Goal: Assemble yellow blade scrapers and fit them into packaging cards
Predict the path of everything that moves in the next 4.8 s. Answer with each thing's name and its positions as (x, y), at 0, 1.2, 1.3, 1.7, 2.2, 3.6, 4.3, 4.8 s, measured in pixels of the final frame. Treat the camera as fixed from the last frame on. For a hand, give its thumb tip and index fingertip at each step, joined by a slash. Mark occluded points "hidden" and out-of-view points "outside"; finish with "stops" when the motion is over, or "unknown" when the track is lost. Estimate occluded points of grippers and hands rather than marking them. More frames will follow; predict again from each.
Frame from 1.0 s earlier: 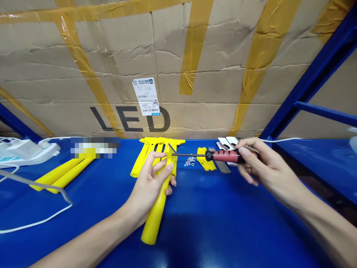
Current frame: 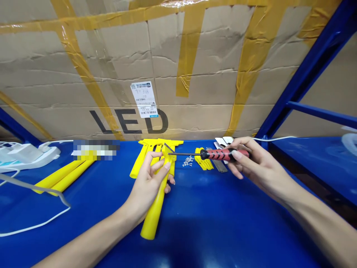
red and black screwdriver: (215, 154) (216, 149) (216, 153) (216, 152) (214, 149) (218, 155) (227, 149) (191, 164)
assembled yellow blade scraper: (159, 191) (159, 187) (159, 188) (159, 188) (157, 188) (159, 192) (156, 184) (147, 177)
left hand: (178, 162)/(164, 159) (177, 159)/(163, 157) (177, 160)/(163, 157) (176, 160)/(164, 158) (176, 160)/(165, 158) (178, 163)/(167, 160) (174, 154)/(171, 148) (165, 149)/(161, 144)
right hand: (231, 150)/(230, 148) (235, 147)/(231, 148) (236, 144)/(230, 149) (234, 146)/(228, 146) (233, 150)/(226, 142) (230, 152)/(229, 152) (231, 146)/(229, 146) (193, 171)/(189, 162)

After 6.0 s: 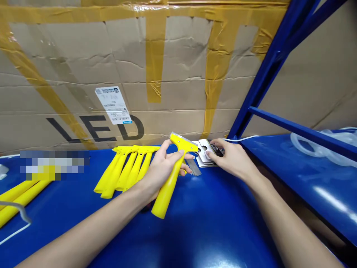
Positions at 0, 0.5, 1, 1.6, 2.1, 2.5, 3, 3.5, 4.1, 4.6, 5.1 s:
assembled yellow blade scraper: (172, 174) (160, 166) (136, 142) (132, 144) (131, 145) (126, 155) (102, 152) (25, 176) (14, 171) (45, 178) (59, 191)
black and white packaging card: (210, 150) (215, 145) (179, 152) (168, 156) (161, 159) (140, 173) (114, 158) (43, 143) (52, 138) (72, 152) (76, 161)
left hand: (188, 149)/(182, 144) (173, 143)/(173, 141) (138, 132)/(137, 131) (135, 134)/(132, 132) (136, 134)/(134, 127) (129, 145)/(133, 132) (100, 146)/(100, 144) (37, 144)/(71, 142) (36, 158)/(46, 169) (18, 163)/(22, 178) (38, 179)/(43, 172)
right hand: (210, 152)/(210, 145) (220, 146)/(215, 140) (187, 146)/(189, 161) (177, 152)/(181, 168) (168, 158)/(172, 148) (151, 166)/(151, 157) (119, 163)/(134, 148) (51, 144)/(74, 130) (59, 133)/(69, 127) (74, 146)/(75, 147) (82, 157)/(78, 156)

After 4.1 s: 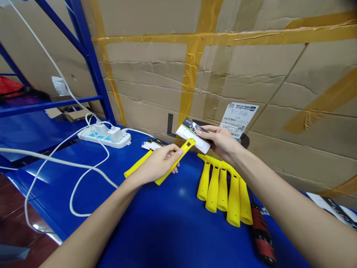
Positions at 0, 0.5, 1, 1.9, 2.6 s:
assembled yellow blade scraper: (178, 156) (163, 160) (171, 177) (164, 171) (164, 170)
black and white packaging card: (195, 136) (181, 146) (183, 155) (178, 155) (181, 157)
left hand: (187, 151)/(182, 159) (162, 144)/(156, 155) (155, 156)/(156, 151) (158, 157)/(162, 152) (164, 158)/(165, 151)
right hand: (194, 132)/(197, 127) (180, 140)/(180, 141) (183, 151)/(182, 150) (181, 153)/(178, 147) (197, 155)/(192, 152)

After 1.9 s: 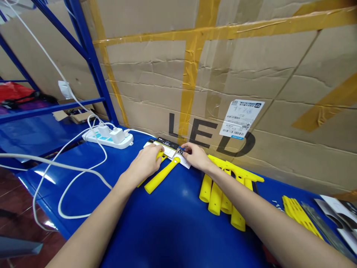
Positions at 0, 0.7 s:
right hand: (183, 153)/(180, 147) (199, 155)/(194, 152)

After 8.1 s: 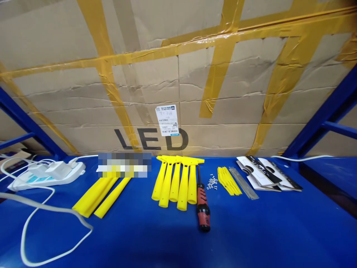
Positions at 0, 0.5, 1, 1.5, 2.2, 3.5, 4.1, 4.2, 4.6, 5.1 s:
yellow scraper handle: (184, 182) (184, 182) (184, 182) (183, 186) (192, 164) (201, 176) (197, 172) (198, 173) (192, 172) (194, 173)
metal scraper blade: hidden hidden hidden hidden (237, 178) (234, 167) (224, 175) (224, 175) (229, 169) (220, 173)

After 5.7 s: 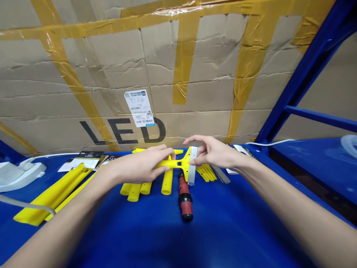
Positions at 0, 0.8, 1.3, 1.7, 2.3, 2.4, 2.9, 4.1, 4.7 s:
yellow scraper handle: (167, 164) (166, 161) (166, 162) (165, 163) (165, 165) (166, 164) (165, 163) (161, 163) (154, 163)
metal scraper blade: (192, 165) (189, 162) (190, 164) (189, 164) (190, 165) (190, 165) (187, 164) (185, 165) (178, 167)
yellow plastic clamp plate: hidden (208, 169) (208, 169) (210, 168) (205, 152) (205, 151) (195, 155) (179, 164) (172, 166)
left hand: (168, 168)/(174, 161) (167, 166)/(172, 158) (167, 168)/(172, 158) (168, 168)/(173, 159) (169, 169)/(174, 160) (168, 169)/(174, 160) (167, 167)/(172, 160) (179, 161)/(158, 172) (172, 162)/(150, 166)
right hand: (191, 165)/(183, 146) (205, 155)/(204, 151) (215, 168)/(207, 161) (215, 169)/(205, 164) (206, 154)/(203, 143) (203, 152)/(205, 145) (192, 154)/(194, 146) (180, 169)/(183, 159) (199, 167)/(194, 169)

